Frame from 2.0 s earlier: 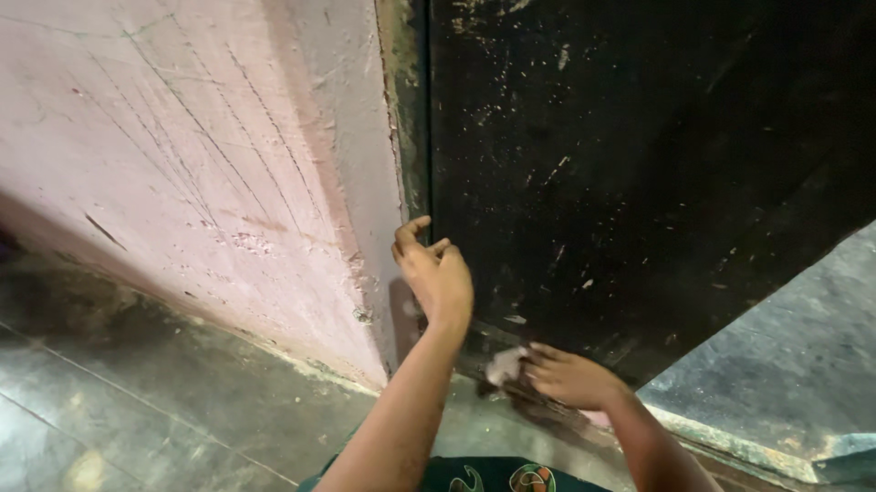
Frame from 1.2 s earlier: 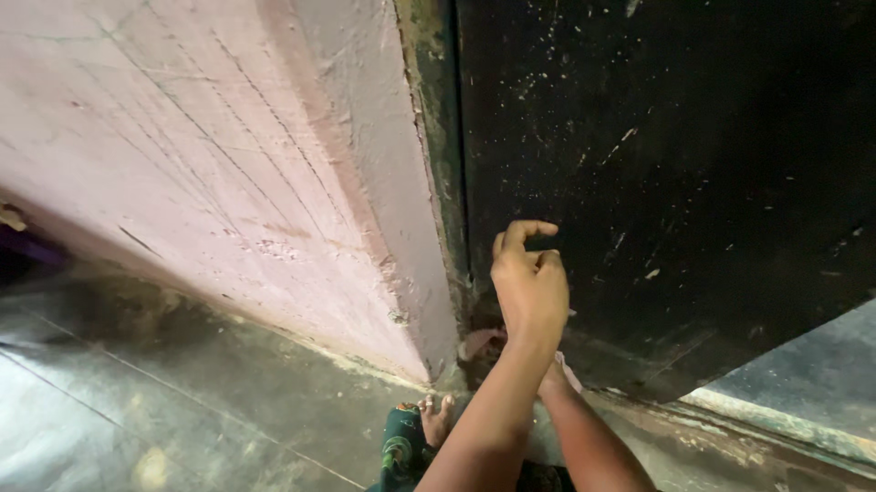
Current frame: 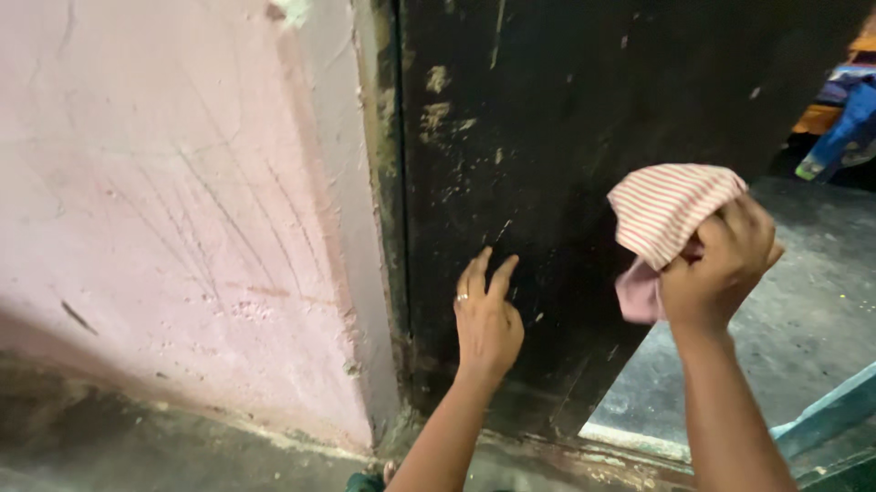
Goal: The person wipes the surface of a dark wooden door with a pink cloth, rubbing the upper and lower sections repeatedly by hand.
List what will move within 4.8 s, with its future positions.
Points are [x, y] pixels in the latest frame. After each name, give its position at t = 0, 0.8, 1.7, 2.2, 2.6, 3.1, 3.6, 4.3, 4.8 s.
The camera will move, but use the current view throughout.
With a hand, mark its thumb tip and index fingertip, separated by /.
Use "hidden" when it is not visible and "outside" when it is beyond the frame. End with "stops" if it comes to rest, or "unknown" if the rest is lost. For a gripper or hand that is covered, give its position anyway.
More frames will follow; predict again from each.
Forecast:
pink striped cloth: [662, 219] [707, 350] [732, 196] [730, 191] [717, 220] [690, 210] [675, 211] [573, 200] [450, 293]
left hand: [499, 304]/[510, 257] [525, 324]/[532, 275] [531, 324]/[540, 283] [529, 325]/[540, 290] [525, 329]/[537, 301] [523, 330]/[535, 302] [508, 320]/[520, 295] [453, 304]/[441, 277] [420, 312]/[399, 308]
right hand: [660, 230]/[682, 222] [731, 295]/[705, 265] [641, 226]/[686, 191] [672, 220]/[727, 182] [655, 234]/[700, 194] [679, 218]/[718, 185] [659, 208]/[721, 191] [509, 230]/[508, 188] [429, 334]/[389, 307]

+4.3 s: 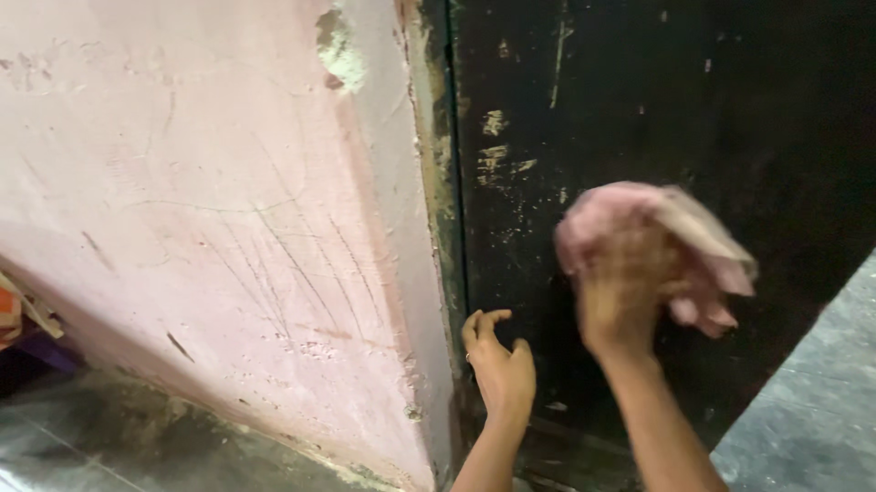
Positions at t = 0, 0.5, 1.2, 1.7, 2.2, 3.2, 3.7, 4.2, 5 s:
pink striped cloth: [650, 239] [514, 329] [819, 14] outside outside outside outside [739, 12] [627, 86]
left hand: [516, 344]/[504, 315] [483, 348]/[461, 342] [483, 350]/[442, 335] [484, 340]/[444, 318] [498, 335]/[459, 310] [490, 338]/[447, 302] [532, 341]/[485, 277] [532, 344]/[480, 278] [494, 331]/[474, 278]
right hand: [578, 269]/[575, 226] [491, 371]/[452, 342] [659, 56]/outside [578, 1]/[600, 10] outside outside outside [643, 152]/[605, 102] [550, 182]/[517, 115]

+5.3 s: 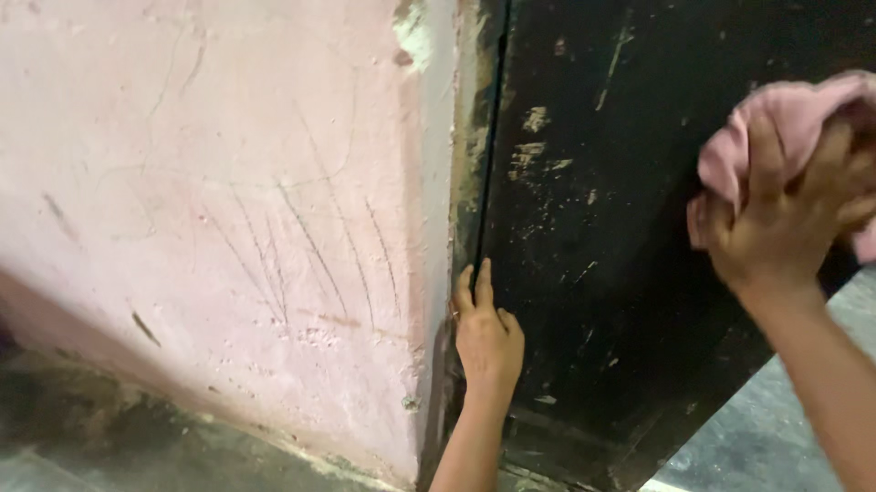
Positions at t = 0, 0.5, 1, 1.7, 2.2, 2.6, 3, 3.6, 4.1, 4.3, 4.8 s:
pink striped cloth: [791, 144] [642, 278] [743, 260] [859, 268] [574, 302] [554, 350] [765, 251] [731, 243] [758, 257] [632, 276] [821, 244]
left hand: [498, 312]/[485, 259] [467, 273]/[478, 286] [423, 268]/[367, 225] [431, 274]/[380, 234] [429, 276]/[376, 236] [434, 274]/[386, 233] [541, 302]/[542, 301] [561, 331]/[568, 277] [565, 332]/[575, 277] [557, 328]/[563, 280] [546, 326]/[545, 276]
right hand: [715, 192]/[758, 130] [576, 312]/[567, 270] [651, 272]/[691, 216] [739, 256]/[818, 220] [554, 341]/[520, 305] [538, 377]/[514, 353] [664, 263]/[712, 218] [643, 265]/[679, 217] [656, 265]/[711, 220] [585, 323]/[567, 277] [722, 253]/[810, 200]

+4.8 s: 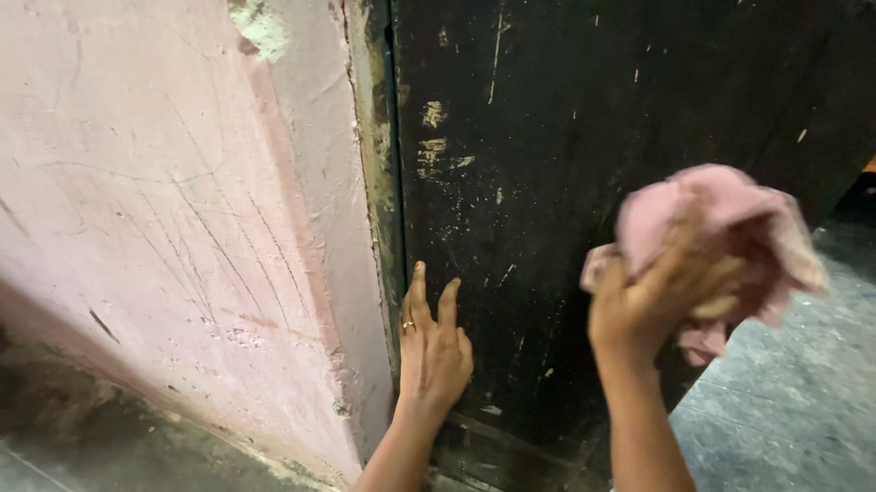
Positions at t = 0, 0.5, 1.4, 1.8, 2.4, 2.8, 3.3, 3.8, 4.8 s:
pink striped cloth: [712, 246] [658, 229] [455, 58] [480, 342] [572, 133] [708, 279] [749, 278] [672, 286] [606, 320]
left hand: [457, 330]/[452, 278] [446, 332]/[431, 279] [408, 333]/[389, 283] [390, 328]/[367, 277] [397, 335]/[384, 281] [424, 345]/[416, 286] [469, 357]/[471, 300] [496, 363]/[501, 308] [494, 365]/[498, 310]
right hand: [624, 256]/[695, 199] [567, 253]/[604, 208] [413, 134]/[369, 55] [472, 372]/[426, 349] [502, 208]/[488, 139] [620, 298]/[670, 241] [623, 309]/[682, 256] [575, 301]/[619, 242] [543, 337]/[551, 284]

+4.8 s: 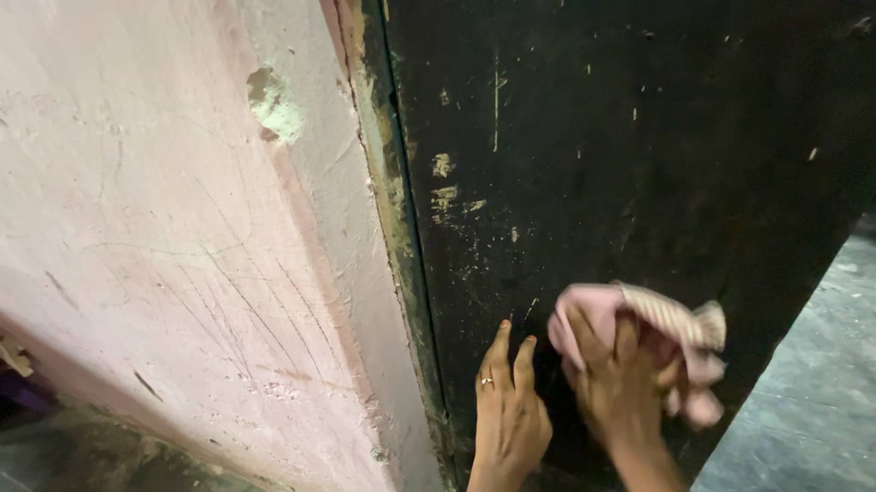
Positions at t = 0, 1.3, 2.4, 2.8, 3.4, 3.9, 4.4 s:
pink striped cloth: [638, 339] [499, 349] outside [619, 469] [594, 479] [605, 432] [521, 435]
left hand: [527, 393]/[526, 337] [449, 344]/[430, 329] [555, 419]/[577, 362] [549, 419]/[578, 360] [540, 406]/[572, 357] [509, 388]/[514, 333] [457, 374]/[454, 319]
right hand: [574, 361]/[577, 306] [466, 390]/[441, 358] outside [620, 452]/[622, 460] [578, 460]/[635, 483] [555, 415]/[595, 407] [489, 450]/[487, 421]

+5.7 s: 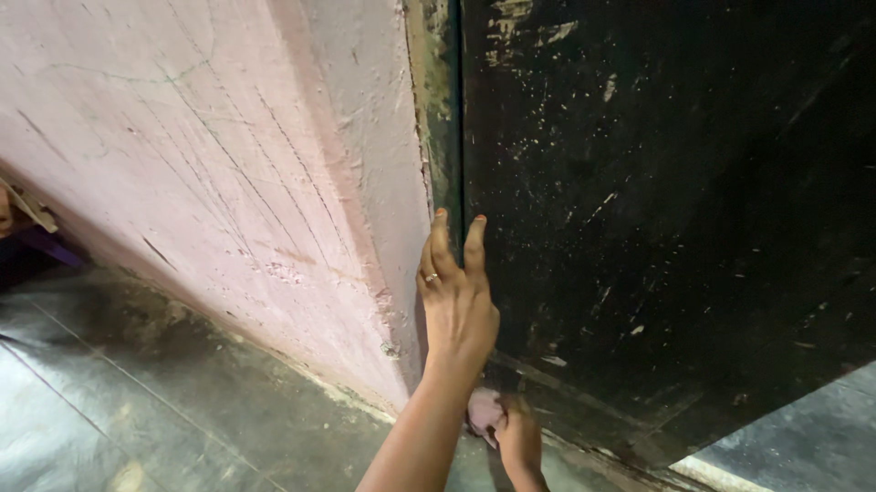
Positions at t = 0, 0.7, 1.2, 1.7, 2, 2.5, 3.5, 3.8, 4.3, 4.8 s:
pink striped cloth: [486, 411] [602, 313] [737, 340] outside outside outside hidden outside hidden outside
dark wooden door: [677, 82] [677, 82] [677, 82] [677, 82] [677, 82] outside hidden hidden hidden hidden
left hand: [470, 289]/[474, 215] [578, 335]/[575, 295] [674, 279]/[704, 262] [646, 283]/[621, 198] [592, 292]/[562, 213] [832, 403]/[855, 260] unknown
right hand: [502, 407]/[495, 389] [665, 251]/[624, 231] [760, 397]/[850, 252] outside outside outside unknown

